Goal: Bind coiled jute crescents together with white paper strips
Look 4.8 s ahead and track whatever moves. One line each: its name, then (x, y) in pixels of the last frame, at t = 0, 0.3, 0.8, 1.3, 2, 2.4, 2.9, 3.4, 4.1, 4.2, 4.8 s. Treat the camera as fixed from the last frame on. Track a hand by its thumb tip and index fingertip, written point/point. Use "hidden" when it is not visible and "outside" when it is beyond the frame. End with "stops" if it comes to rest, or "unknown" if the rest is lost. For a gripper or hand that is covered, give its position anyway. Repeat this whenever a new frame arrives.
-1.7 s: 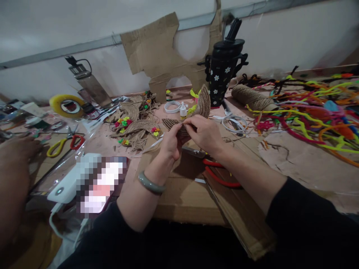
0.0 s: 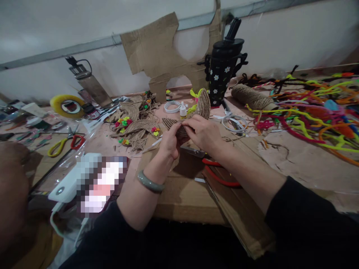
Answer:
right hand: (186, 126)/(182, 126) (186, 126)/(182, 126) (187, 126)/(182, 126) (187, 125)/(182, 125) (187, 125)/(183, 125) (187, 126)/(183, 126) (190, 124)/(187, 124) (192, 125)/(187, 126) stops

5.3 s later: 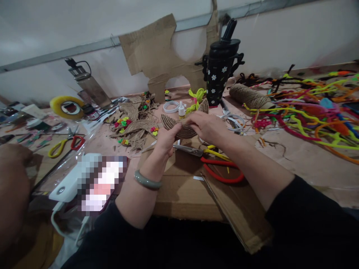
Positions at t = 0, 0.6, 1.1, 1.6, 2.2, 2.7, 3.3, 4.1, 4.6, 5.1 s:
coiled jute crescent: (185, 131) (185, 130) (184, 130) (185, 131) (179, 122) (178, 125) stops
right hand: (192, 125)/(187, 124) (192, 125)/(188, 126) (192, 124)/(191, 124) (191, 127)/(186, 124) (191, 125)/(186, 123) (189, 125)/(182, 122) (188, 126)/(182, 127) (189, 127)/(182, 127) (189, 127)/(188, 130) (187, 130)/(186, 134)

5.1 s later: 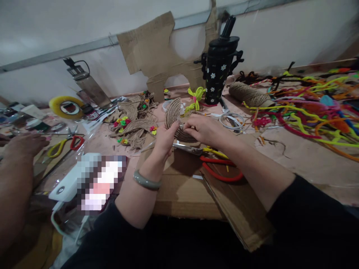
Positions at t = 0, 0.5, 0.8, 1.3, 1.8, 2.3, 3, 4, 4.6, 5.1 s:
right hand: (186, 129)/(185, 133) (187, 128)/(188, 130) (187, 128)/(188, 130) (187, 123)/(186, 123) (186, 129)/(193, 134) (185, 128)/(191, 132) (186, 117)/(182, 118) (162, 220)/(160, 227) (191, 136)/(190, 133) (194, 129)/(190, 130)

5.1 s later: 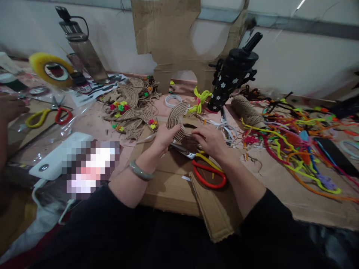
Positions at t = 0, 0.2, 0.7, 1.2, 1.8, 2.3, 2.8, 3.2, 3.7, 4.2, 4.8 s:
coiled jute crescent: (176, 124) (177, 124) (178, 126) (179, 127) (182, 129) (183, 126) (179, 124) (179, 124) (179, 124) (177, 123) (176, 122)
left hand: (182, 126)/(181, 127) (182, 127)/(182, 127) (185, 128)/(183, 127) (186, 128)/(185, 128) (188, 131)/(186, 131) (191, 131)/(189, 131) (187, 129)/(186, 129) (187, 130)/(186, 130) (188, 129)/(186, 128) (185, 126)/(183, 126) (188, 129)/(187, 129)
right hand: (193, 135)/(189, 134) (193, 135)/(189, 135) (195, 136)/(192, 137) (194, 137)/(194, 140) (190, 139)/(189, 141) (192, 134)/(194, 136) (194, 134)/(192, 134) (192, 137)/(188, 138) (193, 137)/(187, 136) (194, 134)/(189, 129) (194, 136)/(188, 131)

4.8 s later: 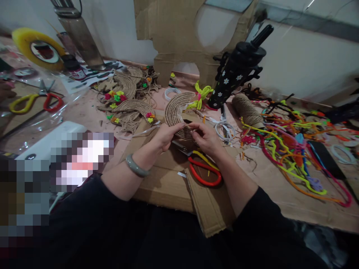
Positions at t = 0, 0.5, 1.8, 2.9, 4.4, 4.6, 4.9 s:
coiled jute crescent: (175, 117) (175, 116) (173, 112) (176, 117) (177, 117) (182, 118) (187, 122)
left hand: (187, 125)/(186, 125) (187, 125)/(186, 125) (187, 124)/(185, 125) (185, 124)/(183, 125) (188, 124)/(186, 125) (193, 128)/(192, 127) (196, 134)/(197, 128)
right hand: (192, 133)/(186, 127) (191, 133)/(184, 129) (193, 126)/(192, 133) (189, 132)/(189, 136) unknown

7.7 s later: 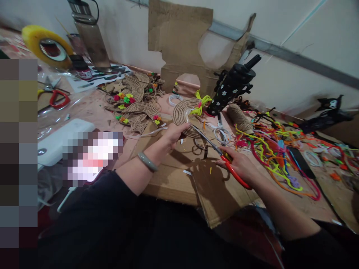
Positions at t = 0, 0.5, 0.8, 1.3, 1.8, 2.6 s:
coiled jute crescent: (181, 117) (181, 116) (182, 116) (181, 116) (172, 105) (179, 104)
large scissors with red and yellow handles: (224, 158) (223, 156) (221, 157) (222, 156) (210, 162) (199, 158)
left hand: (192, 124)/(190, 126) (192, 124)/(190, 127) (192, 124)/(190, 126) (192, 123)/(190, 125) (185, 115)/(183, 114) (194, 122)/(191, 120)
right hand: (216, 160)/(216, 149) (215, 159)/(219, 148) (214, 158)/(216, 151) (213, 158)/(213, 152) (210, 166)/(207, 153) (205, 141)/(201, 141)

